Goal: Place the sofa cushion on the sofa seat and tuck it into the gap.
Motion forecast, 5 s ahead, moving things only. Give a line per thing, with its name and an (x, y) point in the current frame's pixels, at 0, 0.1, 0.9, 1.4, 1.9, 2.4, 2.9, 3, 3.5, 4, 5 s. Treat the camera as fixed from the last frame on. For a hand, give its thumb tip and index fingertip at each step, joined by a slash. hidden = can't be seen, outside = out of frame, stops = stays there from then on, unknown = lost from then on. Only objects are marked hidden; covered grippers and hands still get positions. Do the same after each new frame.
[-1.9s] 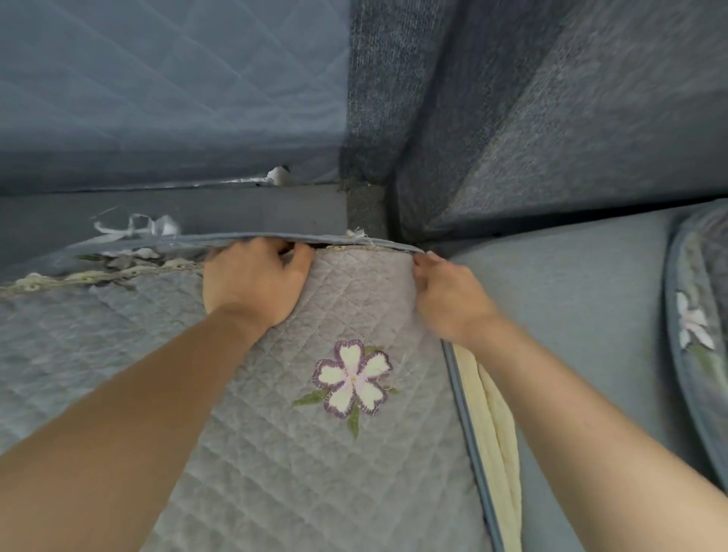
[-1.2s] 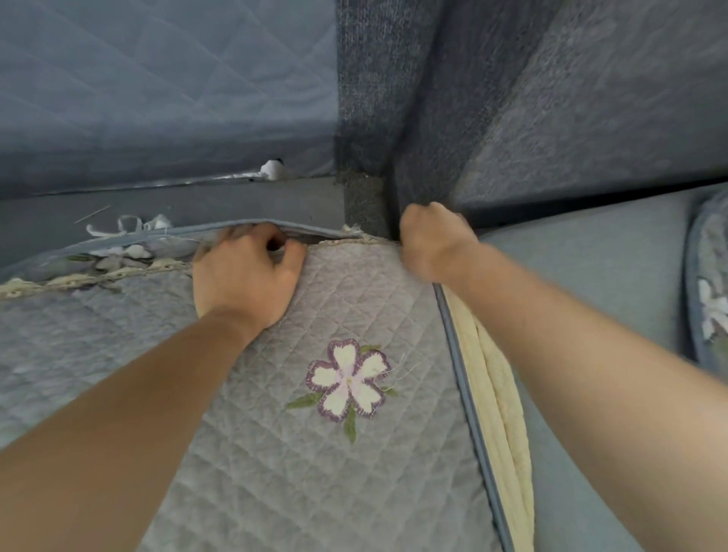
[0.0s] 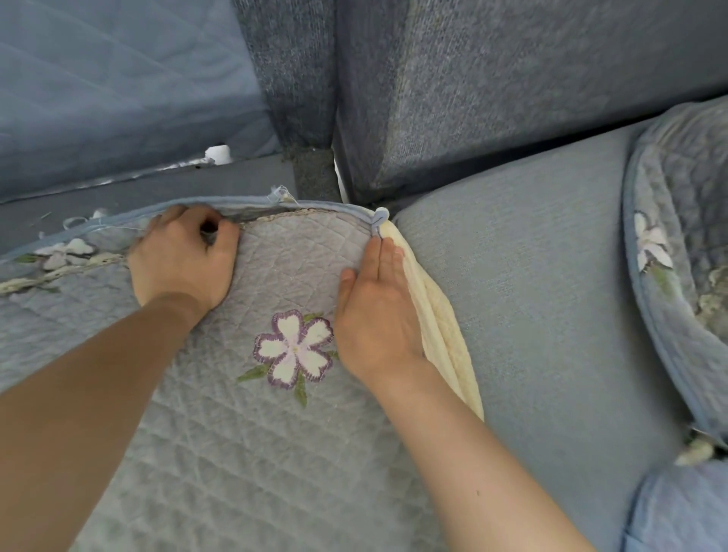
grey quilted floral sofa cushion: (227, 432) (229, 435) outside outside outside outside outside outside outside outside outside
left hand: (220, 220)/(220, 224) (223, 220)/(223, 224) (434, 409)/(446, 360) (451, 392)/(460, 348) (457, 416)/(486, 392) (486, 503)/(470, 482) outside/(489, 538) outside/(496, 520) (485, 500)/(450, 463) (496, 542)/(462, 499) (382, 433)/(356, 361)
right hand: (350, 268)/(379, 232) (347, 265)/(377, 234) (448, 468)/(465, 426) (464, 456)/(451, 414) (474, 504)/(473, 486) outside outside outside outside outside (429, 481)/(448, 425)

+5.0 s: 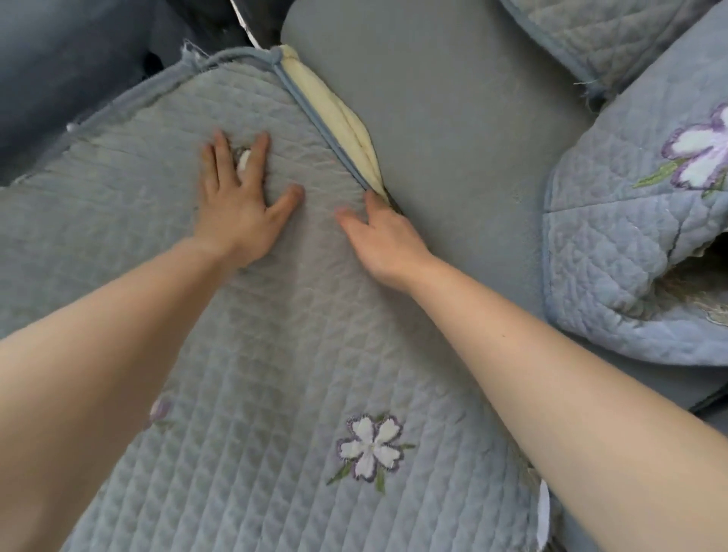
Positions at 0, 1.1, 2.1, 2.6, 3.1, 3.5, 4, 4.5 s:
grey quilted floral sofa cushion: (216, 364) (168, 312) (172, 262) (176, 270) (170, 255) (183, 258) (172, 270) (169, 266)
left hand: (296, 187)/(260, 137) (302, 181)/(265, 124) (290, 162)/(197, 107) (293, 163)/(195, 108) (286, 158)/(192, 108) (287, 155)/(193, 106) (290, 162)/(194, 108) (289, 169)/(194, 110)
right hand: (338, 206)/(367, 185) (310, 145)/(337, 130) (344, 144)/(342, 133) (344, 149)/(317, 115) (272, 115)/(286, 81) (276, 94)/(299, 82) (306, 62)/(306, 64) (297, 67)/(294, 55)

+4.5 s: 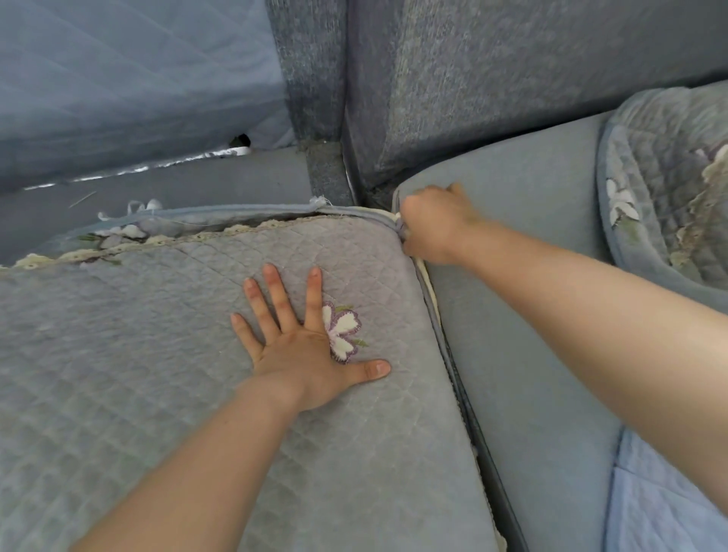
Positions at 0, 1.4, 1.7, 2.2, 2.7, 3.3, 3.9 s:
grey quilted floral sofa cushion: (227, 427) (301, 353) (302, 373) (285, 396) (277, 388) (267, 449) (171, 503)
left hand: (398, 364)/(308, 260) (380, 203)/(372, 216) (385, 201)/(374, 203) (379, 179)/(358, 195) (395, 198)/(359, 195) (412, 207)/(395, 186) (308, 383)/(287, 329)
right hand: (409, 234)/(414, 229) (385, 221)/(380, 215) (414, 264)/(399, 234) (396, 278)/(389, 229) (392, 274)/(384, 222) (417, 256)/(411, 243) (403, 303)/(413, 293)

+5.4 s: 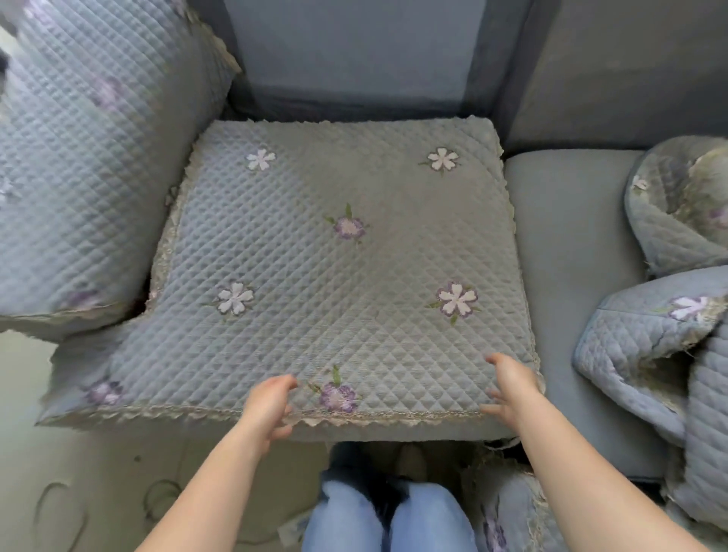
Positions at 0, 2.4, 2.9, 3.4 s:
grey quilted floral sofa cushion: (341, 273) (297, 242) (330, 247) (342, 232)
left hand: (294, 383)/(298, 384) (103, 349)/(112, 362) (275, 395)/(289, 386) (311, 367)/(322, 366)
right hand: (485, 359)/(499, 367) (244, 353)/(257, 379) (476, 417)/(463, 408) (531, 363)/(513, 353)

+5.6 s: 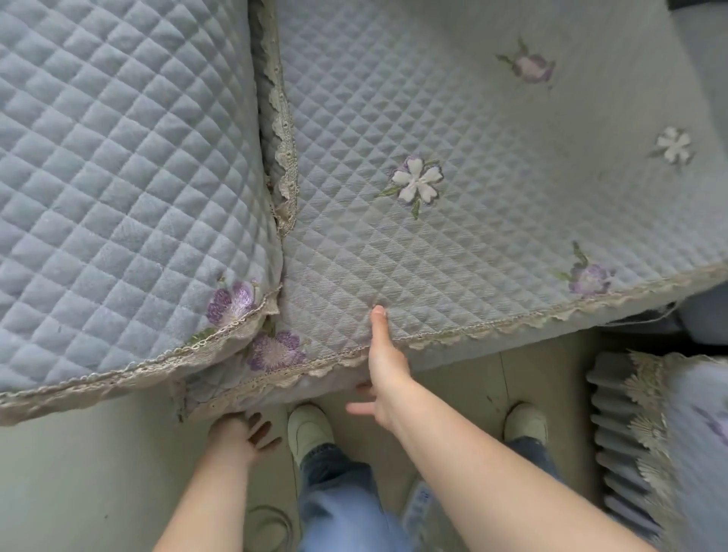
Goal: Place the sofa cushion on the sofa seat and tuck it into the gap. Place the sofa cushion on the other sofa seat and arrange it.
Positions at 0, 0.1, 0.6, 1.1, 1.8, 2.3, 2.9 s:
grey quilted floral sofa cushion: (500, 148) (511, 129) (368, 145) stops
left hand: (244, 418)/(253, 411) (284, 407)/(295, 403) outside outside outside unknown
right hand: (374, 308)/(379, 349) (391, 333)/(404, 346) outside outside unknown

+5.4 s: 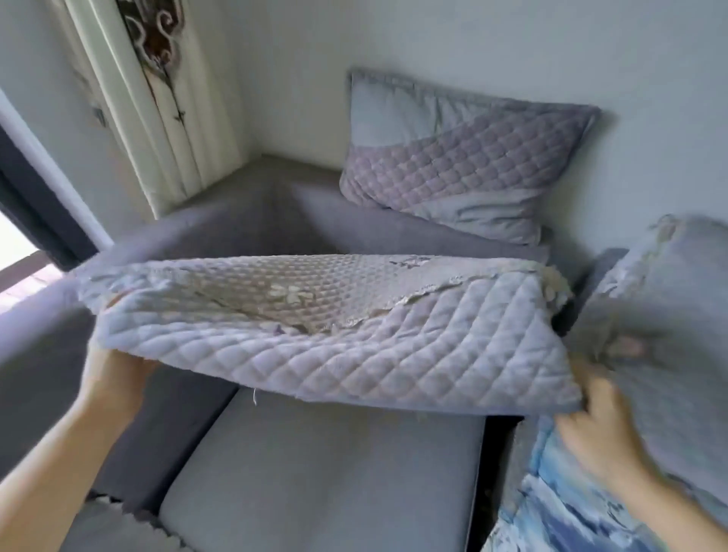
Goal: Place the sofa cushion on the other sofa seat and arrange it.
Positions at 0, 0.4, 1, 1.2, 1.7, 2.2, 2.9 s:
grey quilted lace-trimmed cushion cover: hidden (342, 432) (344, 471) (340, 480) (343, 504) (334, 506) (342, 516)

